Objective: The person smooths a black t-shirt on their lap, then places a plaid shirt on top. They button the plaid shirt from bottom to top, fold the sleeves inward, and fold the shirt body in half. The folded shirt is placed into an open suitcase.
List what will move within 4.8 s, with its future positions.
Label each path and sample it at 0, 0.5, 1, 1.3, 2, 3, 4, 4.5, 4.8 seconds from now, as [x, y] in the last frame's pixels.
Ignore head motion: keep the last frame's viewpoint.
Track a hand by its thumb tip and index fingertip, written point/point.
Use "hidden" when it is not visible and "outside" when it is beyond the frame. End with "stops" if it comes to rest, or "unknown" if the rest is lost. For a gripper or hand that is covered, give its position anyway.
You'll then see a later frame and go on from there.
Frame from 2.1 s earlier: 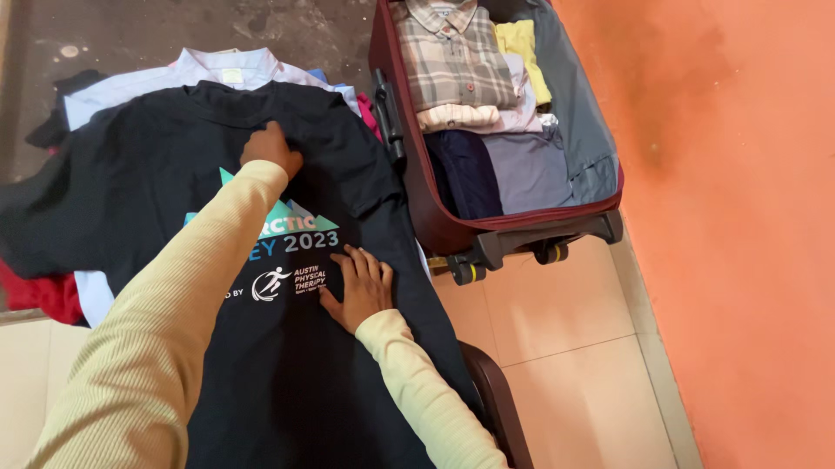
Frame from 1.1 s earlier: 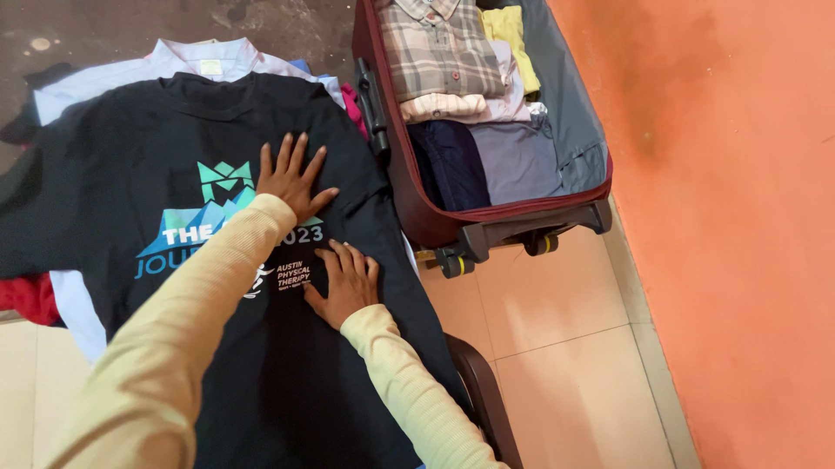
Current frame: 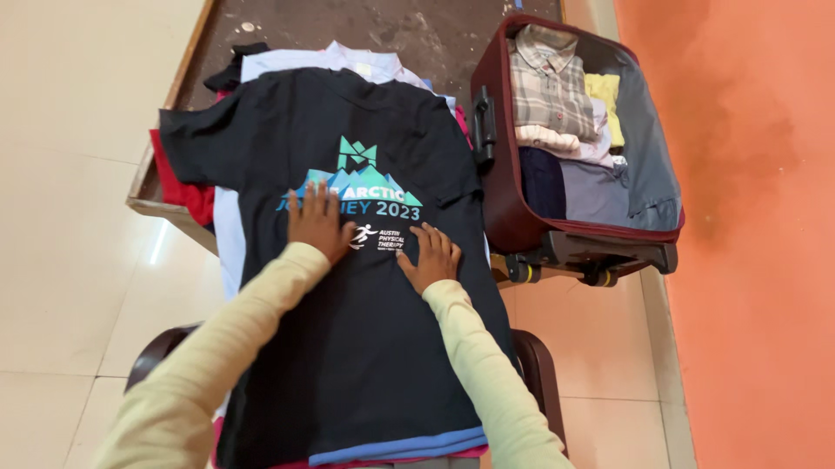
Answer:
left hand: [352, 226]/[331, 190] [355, 245]/[344, 211] [283, 252]/[252, 237] [250, 213]/[215, 216] [245, 222]/[233, 230] [247, 239]/[213, 236] [338, 314]/[323, 271] [336, 361]/[322, 307] [321, 432]/[318, 372]
right hand: [400, 255]/[414, 228] [375, 242]/[383, 209] [424, 312]/[428, 274] [421, 318]/[426, 277] stops

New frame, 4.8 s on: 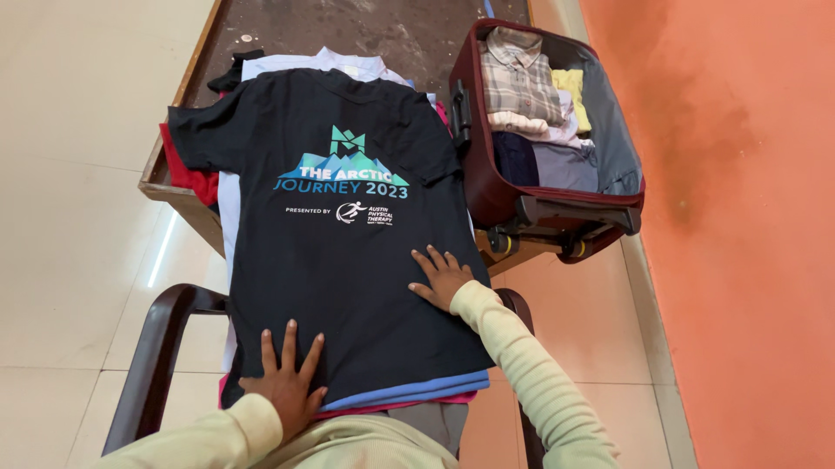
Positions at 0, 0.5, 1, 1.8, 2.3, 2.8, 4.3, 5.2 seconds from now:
grey plaid button-up shirt: [519, 79] [519, 79] [519, 79] [519, 79] [519, 79] [519, 79] [513, 60] [481, 86]
left hand: [325, 392]/[321, 338] [304, 411]/[301, 375] [357, 289]/[343, 249] [356, 291]/[344, 254] [349, 282]/[332, 246] [335, 288]/[299, 250] [348, 248]/[336, 211] [418, 222]/[417, 204]
right hand: [411, 287]/[415, 252] [410, 286]/[414, 251] [414, 286]/[417, 251] [377, 287]/[386, 253] [397, 280]/[417, 248] [399, 276]/[440, 252] [517, 109]/[530, 90] outside

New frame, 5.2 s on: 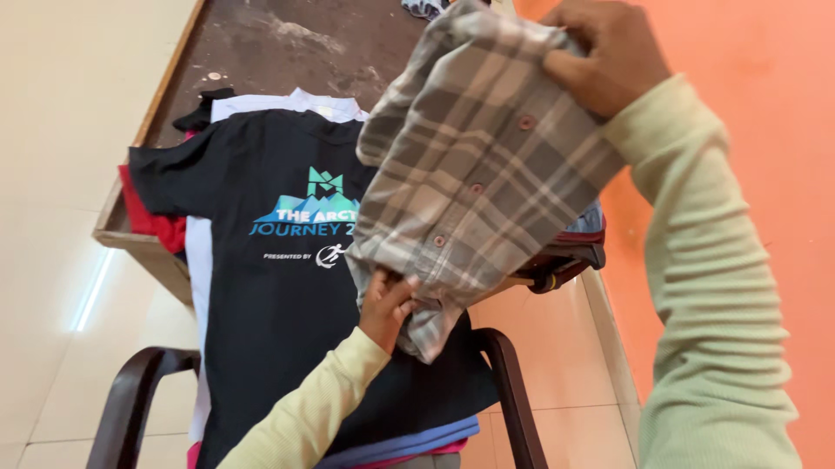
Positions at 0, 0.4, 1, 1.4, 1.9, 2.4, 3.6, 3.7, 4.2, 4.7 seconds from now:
grey plaid button-up shirt: [480, 169] [394, 191] [428, 163] [375, 278] [371, 283] [367, 283] stops
left hand: [409, 283]/[407, 260] [329, 273]/[246, 264] [384, 269]/[357, 246] [361, 358]/[368, 369] [333, 361]/[355, 370] [293, 397]/[266, 370] [360, 362]/[360, 352] stops
right hand: [550, 55]/[546, 35] [495, 100]/[480, 65] outside [433, 276]/[440, 259] [437, 356]/[428, 348] [442, 383]/[449, 341] [366, 363]/[377, 347] [367, 361]/[375, 347] [367, 353]/[373, 344] [369, 360]/[380, 351]

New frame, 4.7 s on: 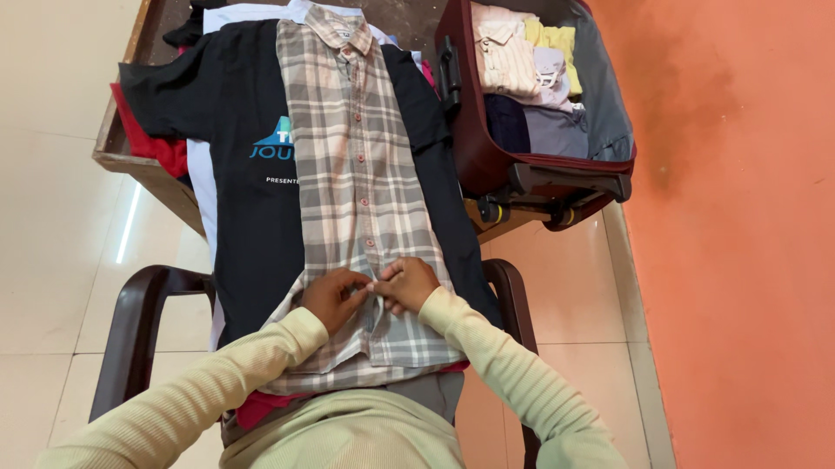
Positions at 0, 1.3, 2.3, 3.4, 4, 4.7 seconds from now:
left hand: [366, 294]/[368, 284] [366, 304]/[372, 280] [390, 310]/[389, 307] [377, 292]/[375, 287] [375, 292]/[377, 285] [377, 285]/[377, 282]
right hand: [371, 288]/[382, 282] [376, 295]/[390, 286] [391, 285]/[397, 287] [386, 293]/[393, 293] [380, 291]/[388, 296] [392, 291]/[411, 293]

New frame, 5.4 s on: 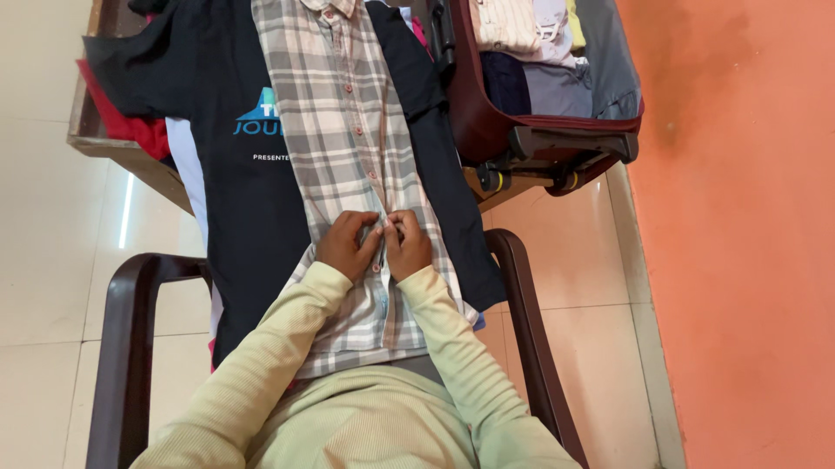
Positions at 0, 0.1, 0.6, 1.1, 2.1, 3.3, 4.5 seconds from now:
left hand: [377, 230]/[375, 216] [374, 228]/[374, 216] [366, 224]/[369, 217] [368, 226]/[371, 216] [364, 235]/[373, 211] [373, 231]/[371, 213] [358, 221]/[363, 215]
right hand: [387, 222]/[391, 220] [386, 220]/[389, 217] [371, 221]/[379, 215] [374, 222]/[381, 218] [373, 222]/[382, 214] [379, 222]/[382, 214] [372, 223]/[374, 218]

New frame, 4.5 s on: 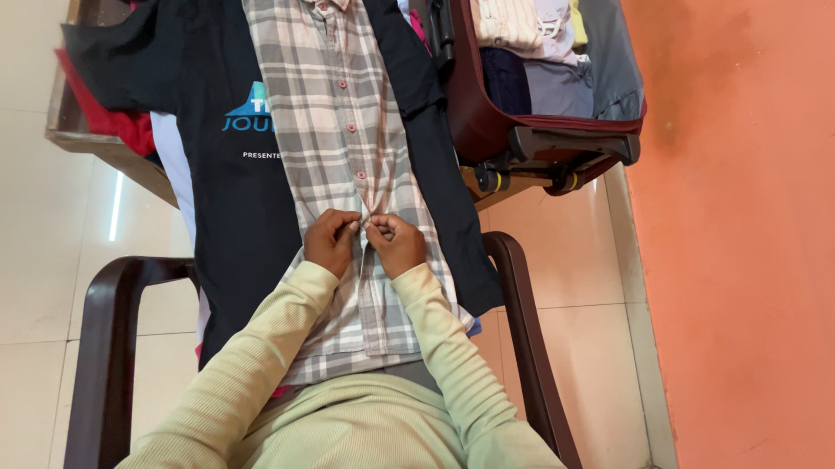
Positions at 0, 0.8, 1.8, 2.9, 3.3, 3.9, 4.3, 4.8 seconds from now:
left hand: [353, 224]/[359, 217] [367, 246]/[362, 234] [379, 348]/[398, 333] [347, 192]/[350, 182] [356, 194]/[351, 186] [347, 191]/[346, 188] stops
right hand: [368, 226]/[370, 221] [378, 235]/[386, 217] [422, 248]/[420, 225] [364, 191]/[369, 184] [365, 186]/[368, 180] [358, 192]/[364, 186] stops

